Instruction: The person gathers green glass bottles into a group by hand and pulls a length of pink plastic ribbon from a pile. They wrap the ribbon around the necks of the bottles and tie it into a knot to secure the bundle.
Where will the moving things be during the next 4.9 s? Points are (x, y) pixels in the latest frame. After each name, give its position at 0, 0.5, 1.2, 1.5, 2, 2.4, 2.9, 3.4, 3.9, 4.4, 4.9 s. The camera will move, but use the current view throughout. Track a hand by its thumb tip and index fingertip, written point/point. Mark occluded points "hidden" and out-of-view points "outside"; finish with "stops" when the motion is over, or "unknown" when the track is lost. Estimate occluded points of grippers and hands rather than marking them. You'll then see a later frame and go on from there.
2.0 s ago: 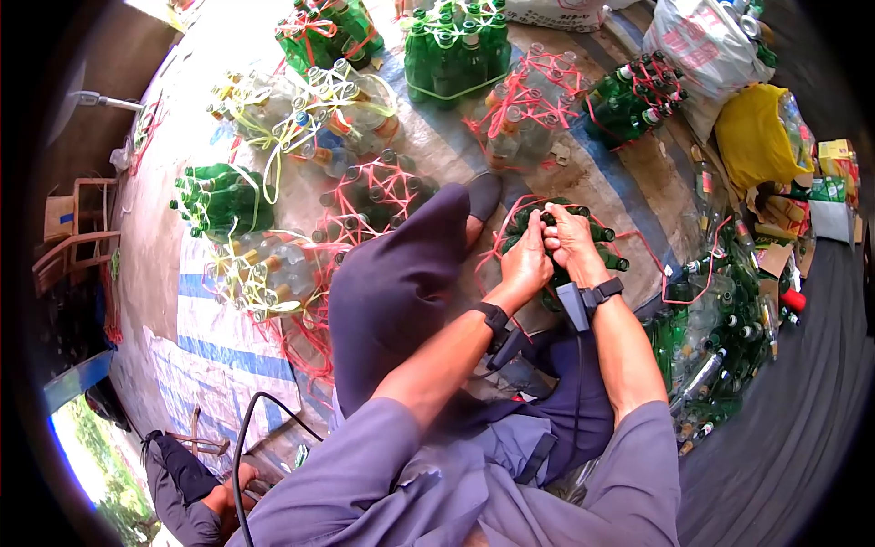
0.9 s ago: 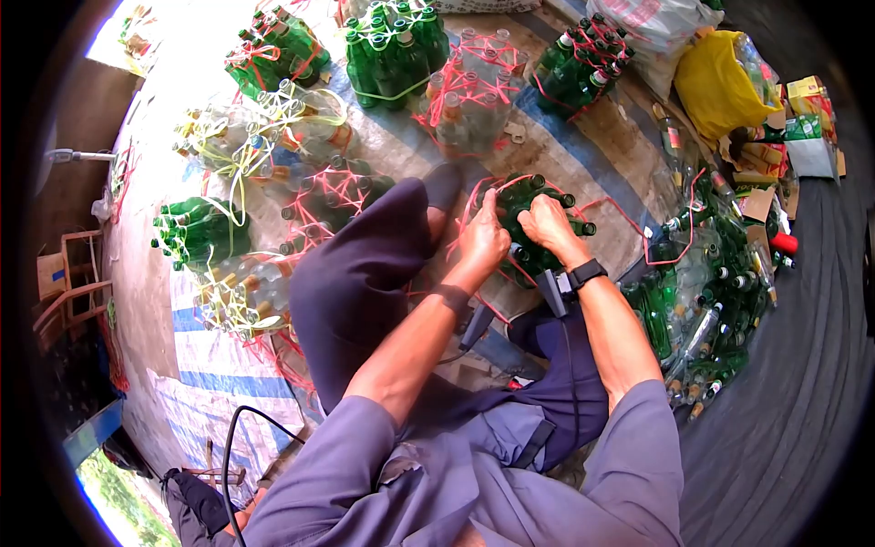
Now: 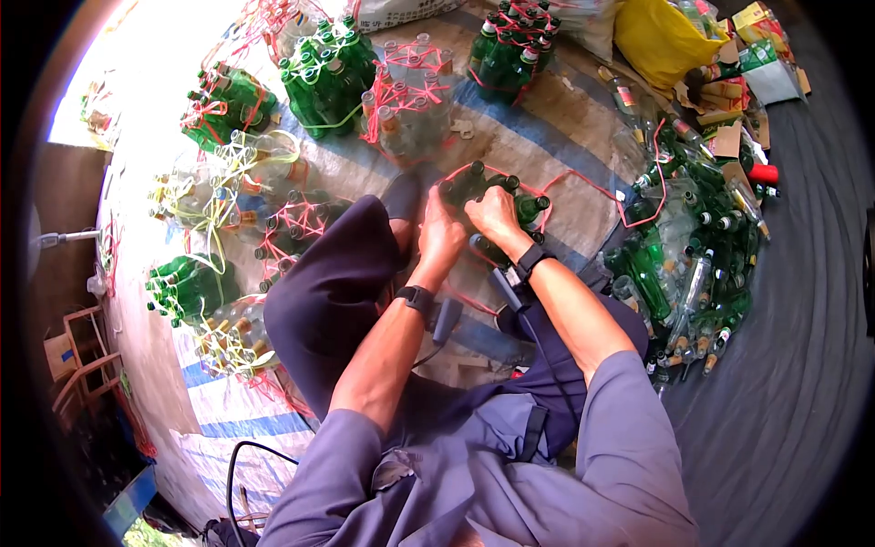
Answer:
single green glass bottle: hidden hidden hidden hidden hidden (638, 323) (590, 246) (519, 233) (517, 222) (509, 233) hidden
pink plastic ribbon: (498, 170) (509, 172) (535, 190) (544, 196) (538, 193) (537, 191) (529, 187) (531, 188) (514, 178) (525, 192) (531, 189)
left hand: (451, 215)/(439, 181) (452, 211)/(444, 186) (451, 209)/(445, 184) (458, 218)/(456, 198) (454, 217)/(451, 196) (450, 215)/(447, 188) (452, 218)/(445, 185) stops
right hand: (471, 199)/(481, 203) (487, 213)/(493, 211) (697, 226)/(690, 231) (648, 322)/(654, 327) (612, 364)/(619, 365) (652, 340)/(661, 327) (631, 275)/(637, 258) (534, 241)/(547, 236) (542, 216)/(546, 213) (522, 237)/(533, 233) (480, 220)/(504, 200)

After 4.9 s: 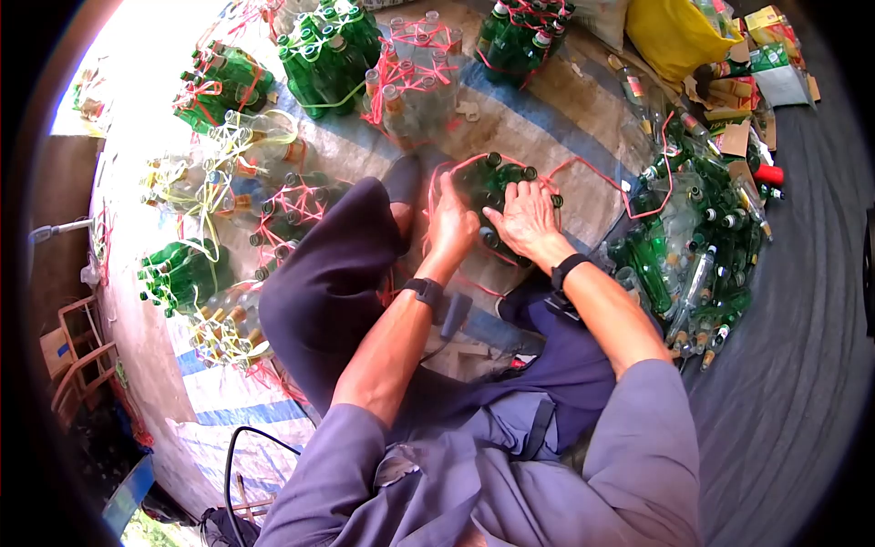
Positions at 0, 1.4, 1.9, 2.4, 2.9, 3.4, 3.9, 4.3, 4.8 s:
right hand: (488, 208)/(514, 187) (467, 268)/(466, 245) (457, 255)/(450, 253) (460, 264)/(458, 268) (474, 260)/(470, 271) (492, 247)/(496, 261) (508, 229)/(516, 236) (508, 234)/(514, 238) (501, 255)/(500, 266)

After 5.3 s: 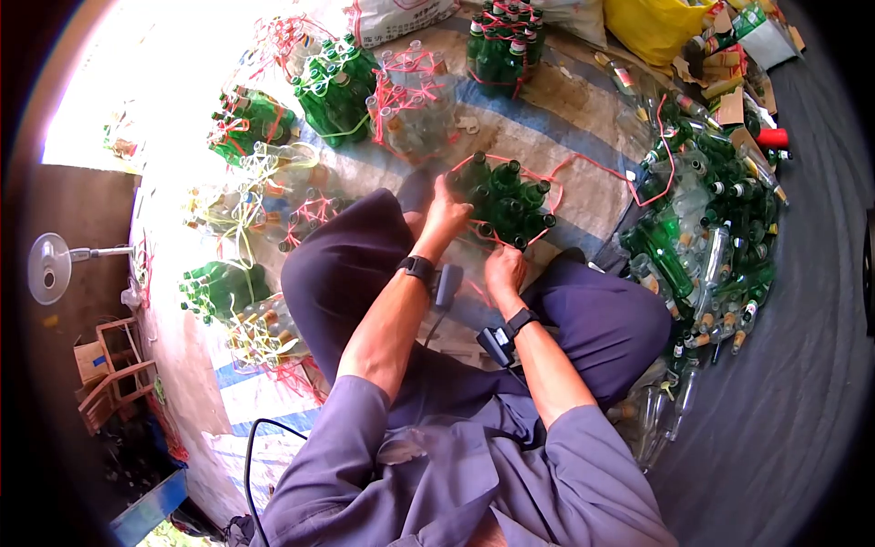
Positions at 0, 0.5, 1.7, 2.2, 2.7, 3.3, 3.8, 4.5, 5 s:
bunch of green glass bottles: (503, 200) (510, 202) stops
pink plastic ribbon: (536, 175) (542, 176) (552, 175) (554, 174) (555, 174) (554, 173) (553, 172) stops
left hand: (470, 203)/(448, 176) (479, 210)/(471, 199) (495, 230)/(500, 225) (501, 229)/(492, 220) (489, 214)/(483, 207) (495, 196)/(495, 191) (482, 180)/(482, 178) (488, 173)/(487, 176) (489, 175)/(490, 174)
right hand: (499, 243)/(497, 249) (497, 238)/(491, 247) (496, 230)/(494, 248) (496, 238)/(492, 243) (496, 236)/(488, 237) (489, 239)/(483, 238) (494, 233)/(484, 244) (493, 236)/(486, 242) (496, 249)/(490, 253)

